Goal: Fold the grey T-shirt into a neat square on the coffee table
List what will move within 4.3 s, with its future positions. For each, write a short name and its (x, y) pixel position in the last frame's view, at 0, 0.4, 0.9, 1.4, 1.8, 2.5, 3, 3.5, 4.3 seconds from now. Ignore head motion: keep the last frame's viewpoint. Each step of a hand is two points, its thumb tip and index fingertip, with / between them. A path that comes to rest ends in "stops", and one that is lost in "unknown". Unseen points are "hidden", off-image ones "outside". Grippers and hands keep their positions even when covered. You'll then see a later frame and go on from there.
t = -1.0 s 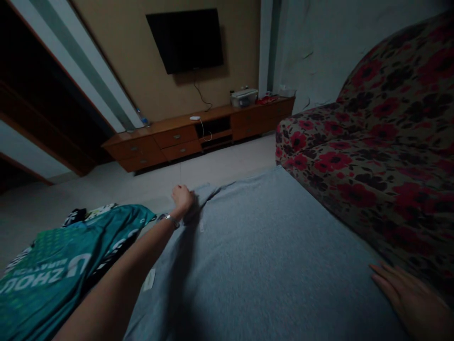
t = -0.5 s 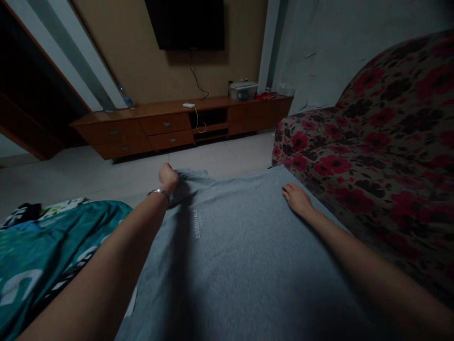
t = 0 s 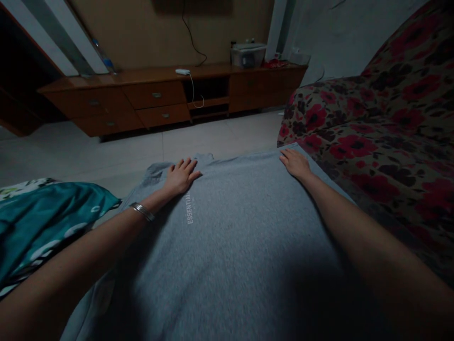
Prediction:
grey T-shirt: (234, 246) (234, 246) (234, 246) (234, 246) (234, 246) (250, 283) outside outside outside
left hand: (200, 174)/(197, 163) (185, 160)/(179, 149) (159, 305)/(159, 268) outside unknown
right hand: (281, 157)/(281, 151) (288, 152)/(290, 150) (275, 251)/(268, 230) outside outside outside outside unknown

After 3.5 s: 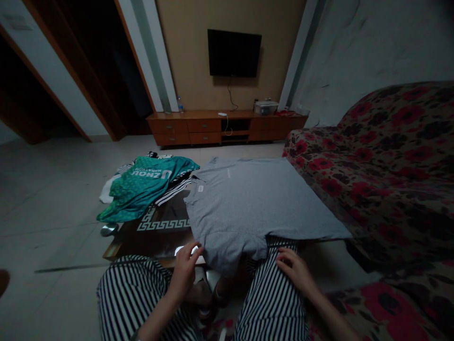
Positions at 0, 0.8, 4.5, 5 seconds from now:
grey T-shirt: (252, 201) (252, 198) (265, 208) (252, 204)
left hand: (193, 258)/(203, 249) (206, 226)/(202, 231) (206, 157)/(203, 159) (223, 150)/(221, 152)
right hand: (279, 260)/(277, 260) (260, 231)/(260, 227) (395, 198)/(397, 191) (301, 174)/(301, 172)

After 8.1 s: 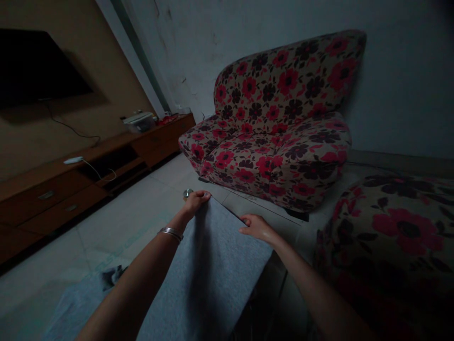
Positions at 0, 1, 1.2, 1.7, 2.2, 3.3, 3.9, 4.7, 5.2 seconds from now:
grey T-shirt: (192, 298) (200, 290) (200, 290) (202, 291) (181, 312) hidden (169, 337) outside outside
left hand: (212, 196)/(210, 198) (216, 198)/(214, 201) (213, 197)/(213, 200) (218, 199)/(218, 200) (188, 206)/(192, 211) (152, 312)/(147, 288) (148, 320)/(140, 291) outside unknown
right hand: (239, 231)/(237, 221) (263, 237)/(265, 242) (265, 234)/(266, 240) (267, 232)/(267, 235) (270, 235)/(269, 237) unknown

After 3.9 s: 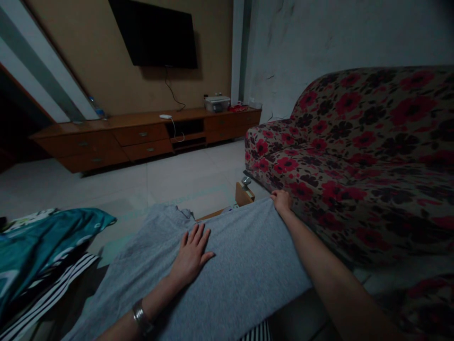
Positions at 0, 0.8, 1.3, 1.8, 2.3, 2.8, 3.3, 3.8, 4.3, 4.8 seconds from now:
grey T-shirt: (209, 275) (221, 287) (204, 329) outside outside outside outside (193, 325) (194, 322) (192, 330)
left hand: (213, 253)/(210, 230) (189, 307)/(186, 279) outside outside outside outside outside outside outside outside
right hand: (272, 196)/(273, 194) (229, 270)/(224, 255) unknown

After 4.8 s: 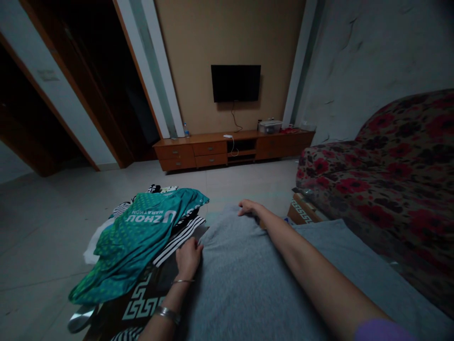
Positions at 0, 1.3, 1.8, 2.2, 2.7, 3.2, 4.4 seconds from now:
grey T-shirt: (273, 284) (283, 294) (282, 289) (277, 288) (287, 296) (291, 294) (293, 300)
left hand: (201, 245)/(199, 247) (214, 276)/(216, 268) (205, 274)/(204, 257) (203, 270)/(203, 255) (204, 271)/(205, 256) (202, 276)/(204, 262) (195, 266)/(198, 255)
right hand: (239, 214)/(239, 211) (279, 241)/(272, 236) (315, 231)/(309, 224) (338, 224)/(334, 216) (296, 232)/(290, 230) (212, 260)/(212, 260) (249, 260)/(244, 255)

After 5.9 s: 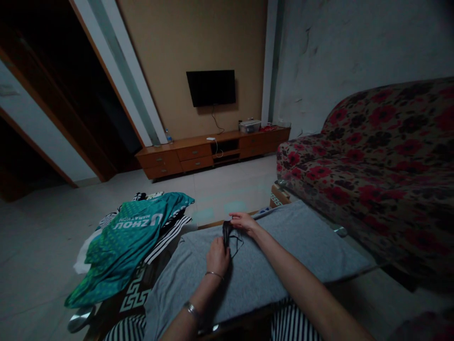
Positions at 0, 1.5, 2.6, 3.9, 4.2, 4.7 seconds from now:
grey T-shirt: (248, 265) (253, 265) (259, 264) (250, 258) stops
left hand: (227, 247)/(226, 243) (223, 245)/(224, 246) (217, 261)/(224, 255) (217, 246)/(214, 234) (216, 244)/(213, 234) (250, 229)/(248, 219)
right hand: (232, 223)/(230, 216) (241, 227)/(237, 215) (246, 225)/(240, 224) (241, 232)/(237, 223) (274, 216)/(269, 211) (258, 219)/(253, 213)

